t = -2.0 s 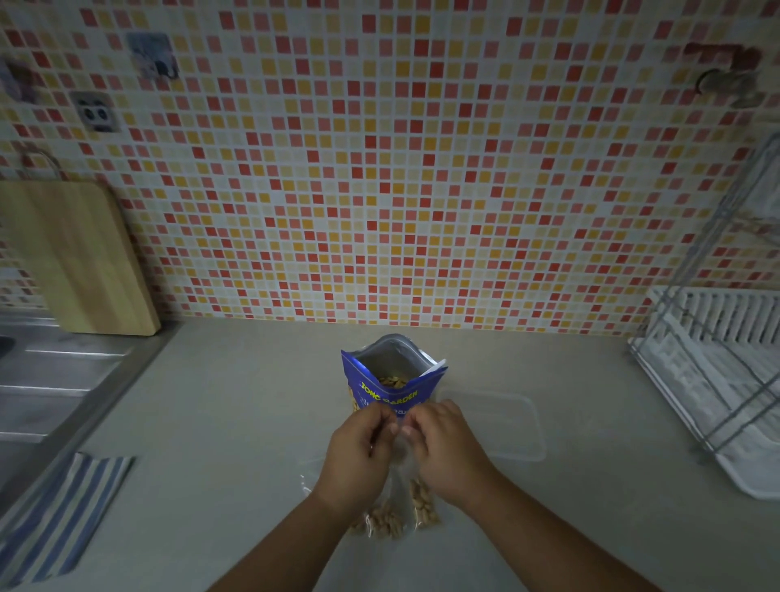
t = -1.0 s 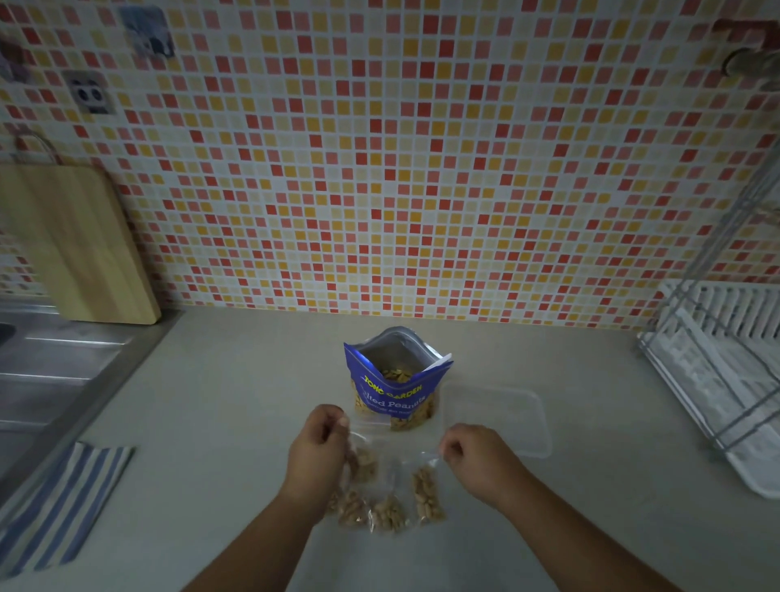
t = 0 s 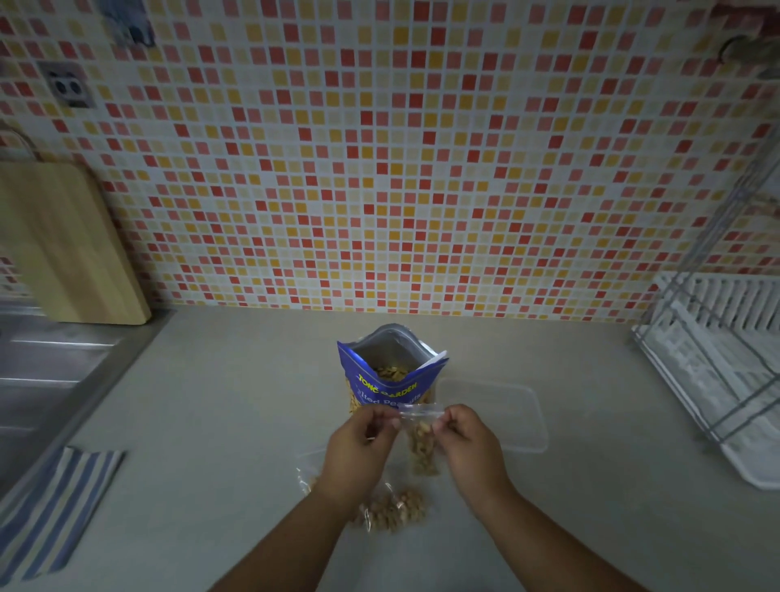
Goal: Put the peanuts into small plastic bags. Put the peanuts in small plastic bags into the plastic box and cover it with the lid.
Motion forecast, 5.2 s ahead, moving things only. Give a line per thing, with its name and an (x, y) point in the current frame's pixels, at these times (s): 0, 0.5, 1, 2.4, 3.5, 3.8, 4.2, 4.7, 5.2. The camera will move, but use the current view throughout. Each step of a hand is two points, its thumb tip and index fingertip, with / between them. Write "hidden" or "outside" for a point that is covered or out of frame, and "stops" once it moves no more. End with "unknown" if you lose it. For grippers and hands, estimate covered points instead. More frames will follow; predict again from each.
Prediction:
small clear bag of peanuts: (422, 441) (401, 426) (403, 436) (393, 455) (391, 503) (413, 499) hidden hidden hidden
clear plastic box: (496, 419) (496, 419) (496, 419) (496, 419) (496, 419) (496, 419) (500, 419) (500, 464) (498, 481)
clear plastic lid: (496, 414) (496, 414) (496, 414) (496, 414) (496, 414) (496, 414) (500, 412) (500, 455) (495, 435)
left hand: (395, 423)/(399, 420) (389, 407)/(396, 409) (397, 408)/(404, 411) (373, 419)/(379, 423) (367, 474)/(355, 448) (405, 480)/(399, 438) (482, 448)/(449, 374) (483, 502)/(463, 404) (473, 521)/(428, 415)
right hand: (431, 420)/(437, 432) (420, 418)/(423, 400) (406, 410)/(413, 410) (409, 434)/(407, 431) (408, 479)/(425, 443) (431, 466)/(438, 430) (482, 449)/(465, 365) (491, 506)/(462, 414) (496, 473)/(470, 400)

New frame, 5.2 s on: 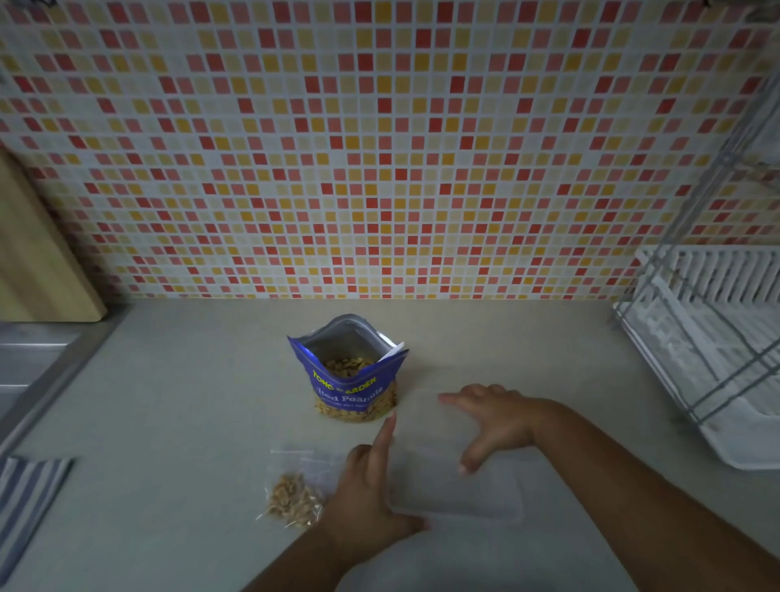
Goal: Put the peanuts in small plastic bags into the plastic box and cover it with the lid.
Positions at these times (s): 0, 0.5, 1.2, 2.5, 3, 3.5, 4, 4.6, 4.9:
small clear bag of peanuts: hidden hidden (351, 505) (446, 504) (461, 509) (441, 502) (441, 502) hidden hidden
small clear bag of peanuts: hidden hidden (377, 497) (470, 508) (478, 515) (463, 510) (463, 510) hidden hidden
small clear bag of peanuts: (286, 491) (286, 491) (286, 491) (286, 491) (286, 491) (286, 491) (305, 511) (426, 473) (446, 497)
small clear bag of peanuts: (311, 503) (311, 503) (311, 503) (311, 503) (311, 503) (315, 511) (318, 518) (444, 490) (474, 506)
clear plastic box: (456, 482) (463, 500) stops
clear plastic lid: (458, 430) (459, 411) stops
left hand: (433, 522)/(388, 411) (437, 556)/(404, 458) (331, 472)/(331, 450) (435, 457)/(444, 458) (448, 498)/(453, 478) (394, 437)/(394, 441) (287, 490)/(275, 500) (428, 435)/(419, 433) (442, 469)/(444, 455)
right hand: (460, 469)/(437, 391) (444, 446)/(440, 376) (377, 458)/(370, 430) (475, 458)/(466, 463) (483, 490)/(466, 458) (430, 454)/(423, 448) (326, 477)/(332, 458) (457, 443)/(452, 440) (484, 467)/(474, 462)

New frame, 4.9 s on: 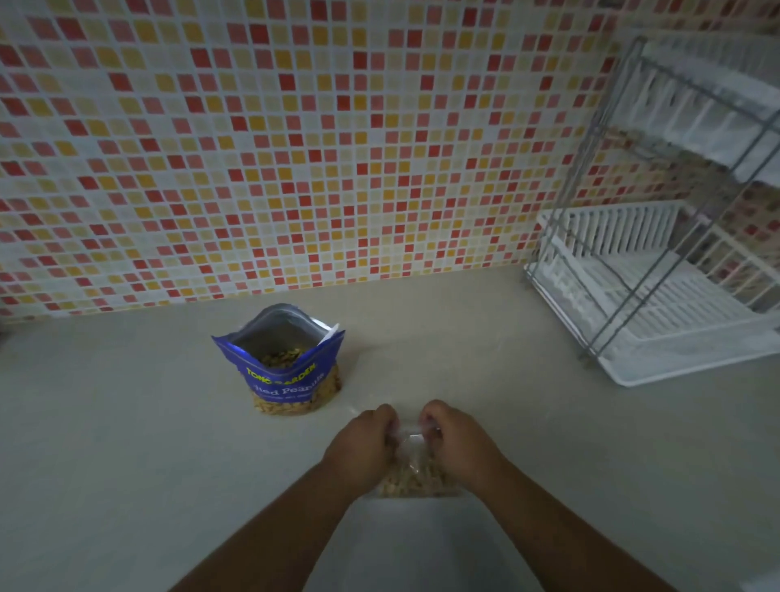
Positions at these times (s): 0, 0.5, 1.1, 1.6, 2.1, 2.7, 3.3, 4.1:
clear plastic box: (418, 470) (418, 470) (411, 455) (412, 460) (416, 465) (416, 474) (403, 473) (403, 428)
clear plastic lid: (408, 381) (408, 381) (408, 381) (394, 377) (399, 343) (417, 461) (402, 462) (403, 414)
left hand: (393, 439)/(393, 426) (386, 472)/(384, 467) (375, 493)/(350, 405) (385, 511)/(352, 416) (392, 512)/(360, 409) (395, 501)/(364, 412) (365, 517)/(347, 427) (381, 405)/(372, 392)
right hand: (430, 429)/(421, 427) (433, 448)/(413, 429) (405, 383)/(410, 351) (391, 415)/(389, 350) (414, 303)/(405, 301) (414, 405)/(406, 406) (388, 413)/(375, 411) (419, 399)/(423, 405)

